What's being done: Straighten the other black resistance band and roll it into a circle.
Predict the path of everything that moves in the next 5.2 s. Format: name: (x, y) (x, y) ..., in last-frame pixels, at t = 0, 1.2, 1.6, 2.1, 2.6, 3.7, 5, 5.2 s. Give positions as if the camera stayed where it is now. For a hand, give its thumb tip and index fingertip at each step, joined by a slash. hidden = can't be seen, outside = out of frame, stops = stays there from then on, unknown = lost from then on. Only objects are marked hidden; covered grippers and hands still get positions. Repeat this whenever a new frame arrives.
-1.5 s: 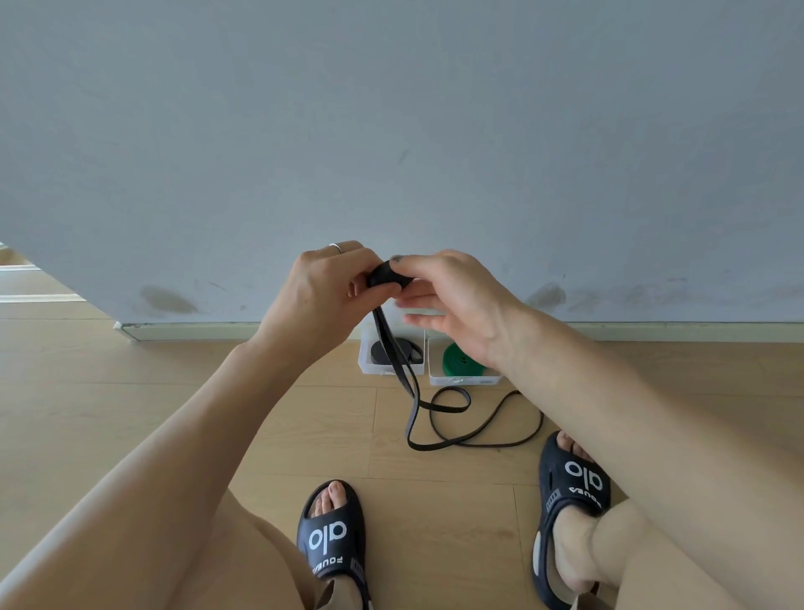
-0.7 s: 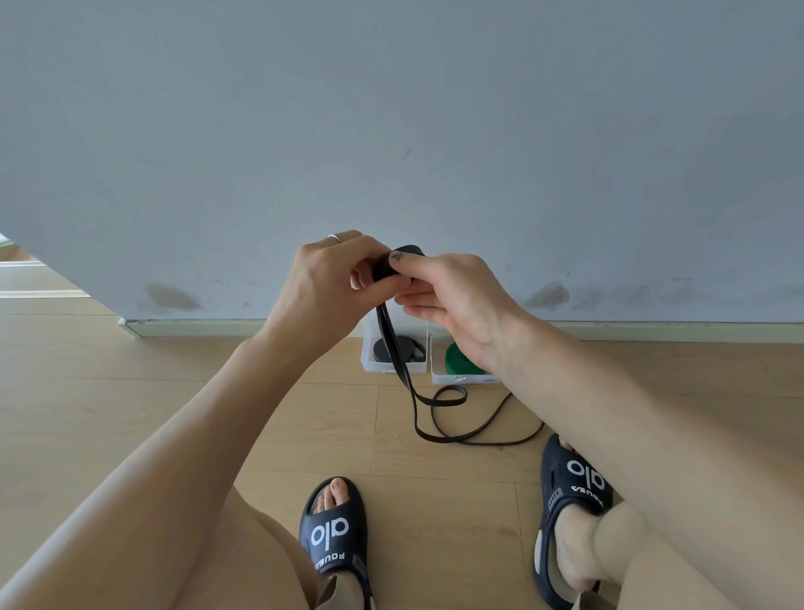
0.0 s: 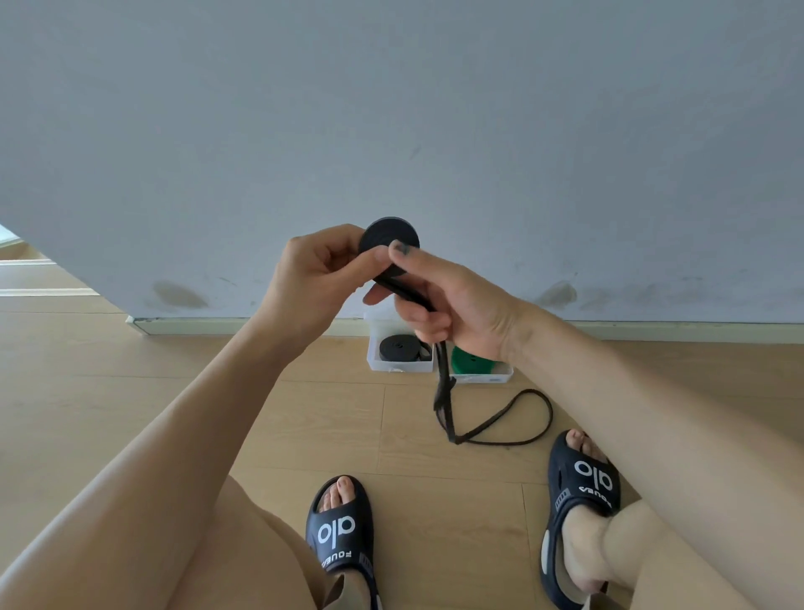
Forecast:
black resistance band: (389, 245) (392, 306) (391, 300) (395, 299) (395, 308) (400, 313) (396, 307) (395, 304)
left hand: (383, 250)/(377, 272) (400, 285)/(397, 307) (393, 284)/(394, 297) (402, 295)/(404, 293) (396, 293)/(402, 300) (413, 313)/(406, 312) (409, 304)/(408, 303) (409, 296)/(402, 303)
right hand: (387, 245)/(368, 306) (406, 287)/(418, 293) (426, 281)/(433, 297) (407, 290)/(399, 307) (412, 292)/(396, 318) (404, 301)/(423, 331) (411, 291)/(406, 316) (408, 283)/(404, 313)

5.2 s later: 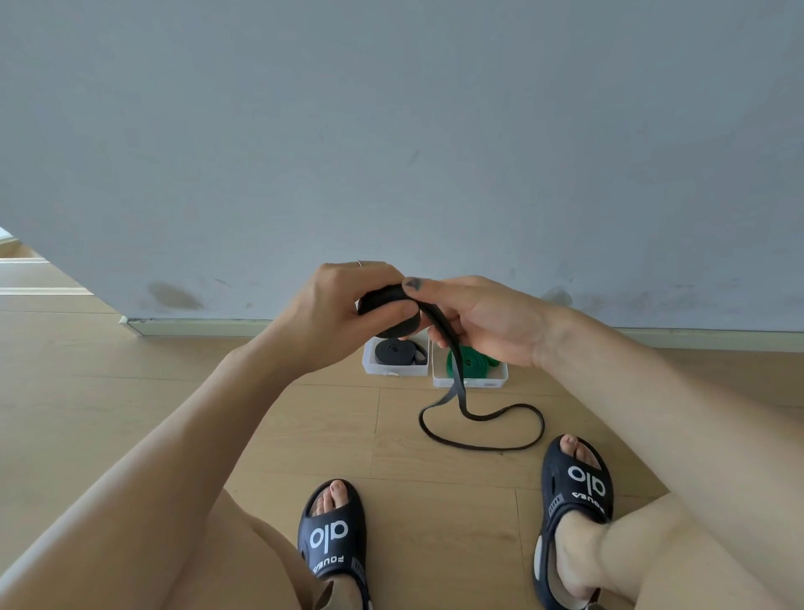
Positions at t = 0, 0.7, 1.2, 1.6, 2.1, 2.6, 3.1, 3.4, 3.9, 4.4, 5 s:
black resistance band: (391, 308) (386, 309) (383, 313) (390, 316) (390, 326) (390, 324) (387, 323) (379, 314) (363, 318) (369, 309) (381, 321)
left hand: (405, 300)/(397, 307) (398, 302)/(403, 302) (390, 294)/(397, 295) (400, 303)/(396, 312) (400, 303)/(403, 305) (400, 305)/(402, 310) (399, 306)/(400, 313) (389, 301)/(394, 297) (376, 304)/(371, 311) (378, 284)/(386, 289) (393, 300)/(398, 308)
right hand: (404, 287)/(400, 316) (410, 289)/(388, 310) (407, 290)/(388, 314) (409, 288)/(393, 324) (414, 293)/(406, 332) (411, 292)/(397, 328) (399, 285)/(402, 336) (401, 301)/(421, 327) (419, 292)/(418, 333) (415, 299)/(419, 322) (408, 301)/(399, 322)

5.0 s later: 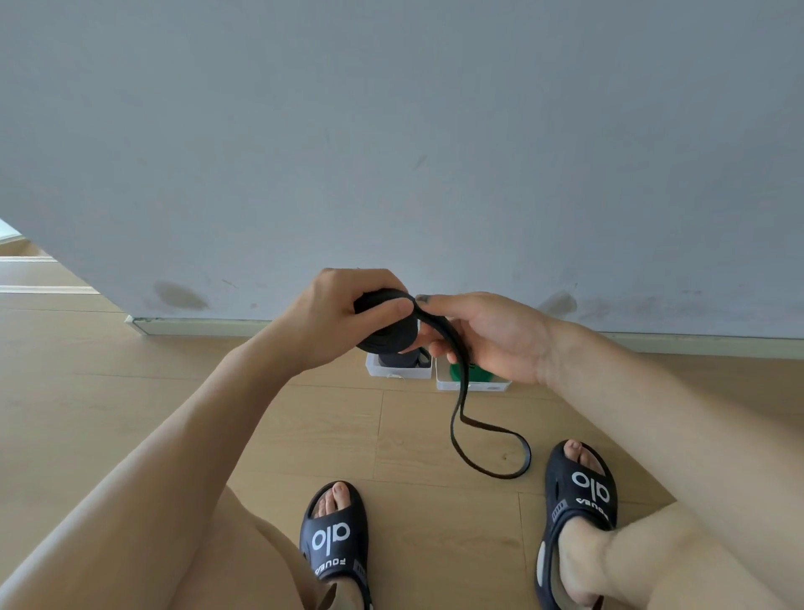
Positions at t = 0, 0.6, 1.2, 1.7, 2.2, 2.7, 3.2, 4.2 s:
black resistance band: (387, 325) (380, 301) (386, 339) (393, 339) (394, 344) (391, 341) (389, 338) (390, 347)
left hand: (399, 304)/(405, 311) (386, 267)/(395, 277) (404, 309)/(399, 322) (407, 312)/(405, 318) (409, 321)/(406, 325) (408, 315)/(407, 323) (404, 312)/(408, 319) (401, 324)/(403, 327)
right hand: (415, 304)/(405, 326) (421, 270)/(402, 314) (405, 290)/(390, 338) (403, 296)/(390, 334) (402, 304)/(389, 342) (401, 302)/(382, 334) (407, 304)/(392, 333) (407, 314)/(394, 349)

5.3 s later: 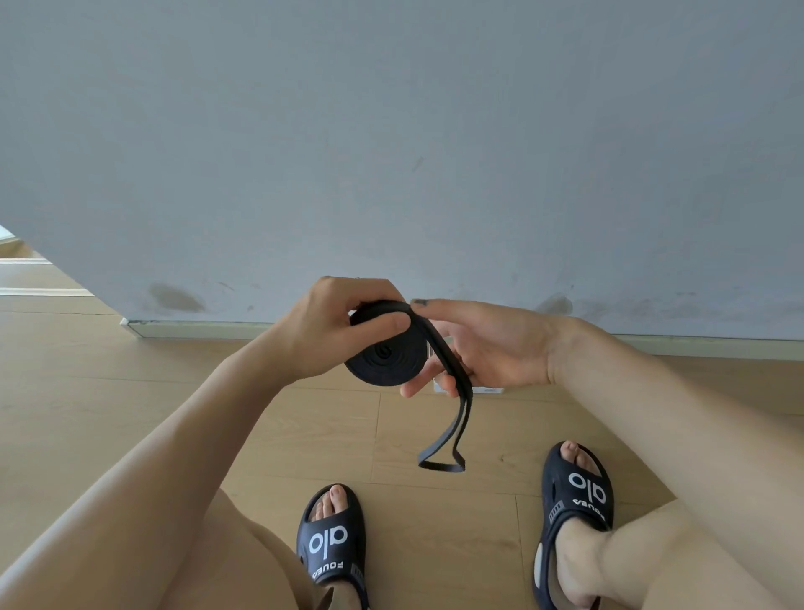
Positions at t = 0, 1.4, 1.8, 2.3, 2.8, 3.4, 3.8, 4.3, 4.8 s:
left hand: (398, 318)/(401, 327) (394, 311)/(401, 315) (400, 320)/(401, 327) (398, 314)/(400, 322) (406, 321)/(408, 326) (411, 328)/(415, 333) (386, 298)/(395, 300) (396, 321)/(394, 317) (388, 301)/(390, 306)
right hand: (409, 310)/(392, 346) (412, 303)/(391, 339) (407, 311)/(394, 346) (409, 303)/(395, 341) (407, 311)/(397, 344) (414, 322)/(408, 352) (420, 308)/(424, 330) (399, 316)/(387, 345) (415, 300)/(388, 339)

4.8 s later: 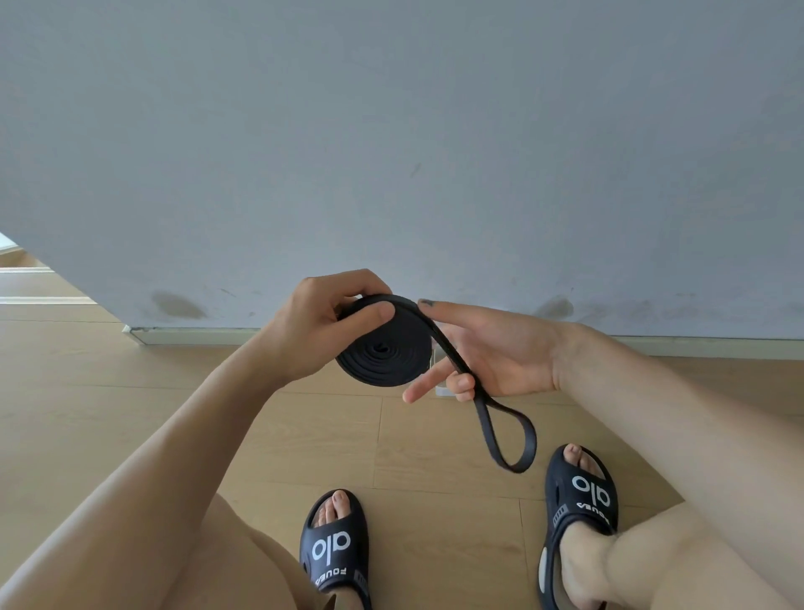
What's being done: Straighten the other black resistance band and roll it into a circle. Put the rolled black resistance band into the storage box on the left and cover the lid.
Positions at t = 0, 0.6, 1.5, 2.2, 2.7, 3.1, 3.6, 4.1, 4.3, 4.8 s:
black resistance band: (384, 343) (374, 358) (384, 366) (387, 354) (386, 346) (374, 310) (384, 301) (390, 297) (373, 303) (395, 341)
left hand: (387, 307)/(389, 311) (394, 326)/(392, 334) (410, 335)/(407, 342) (399, 310)/(409, 317) (405, 309)/(411, 317) (370, 255)/(382, 273) (372, 253)/(383, 274) (372, 265)/(375, 284) (355, 271)/(358, 289) (385, 313)/(385, 335)
right hand: (414, 305)/(387, 344) (419, 305)/(429, 335) (399, 322)/(387, 354) (411, 302)/(388, 348) (412, 299)/(393, 337) (429, 276)/(417, 294) (424, 286)/(419, 269) (429, 274)/(429, 278) (403, 290)/(401, 288) (418, 339)/(417, 343)

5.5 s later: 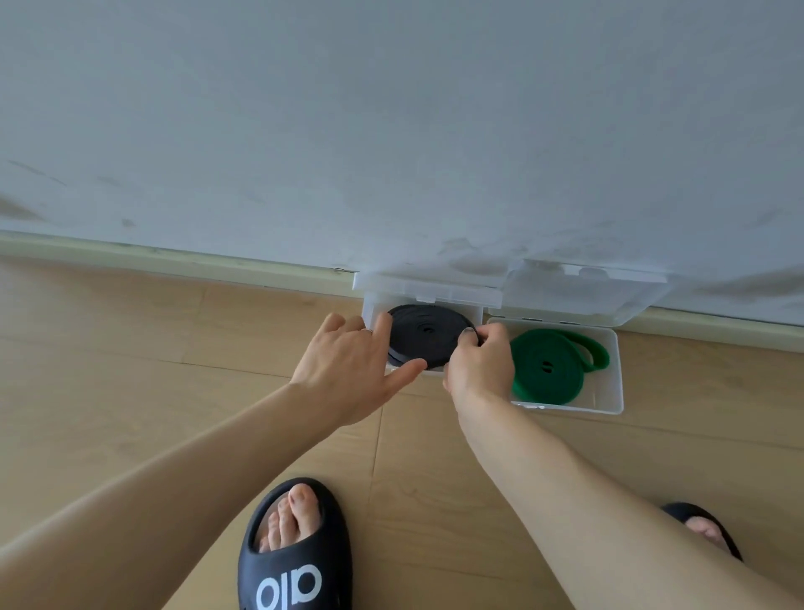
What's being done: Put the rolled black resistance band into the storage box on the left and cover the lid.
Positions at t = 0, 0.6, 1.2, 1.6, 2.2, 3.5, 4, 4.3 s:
left hand: (425, 355)/(380, 333) (403, 362)/(397, 342) (376, 347)/(409, 333) (372, 343)/(403, 334) (398, 353)/(399, 331) (430, 361)/(402, 336) stops
right hand: (467, 331)/(462, 337) (454, 345)/(454, 338) (446, 341)/(461, 327) (445, 345)/(459, 335) (446, 357)/(462, 372) (454, 367)/(461, 362) (461, 367)/(465, 371) (460, 384)/(455, 378)

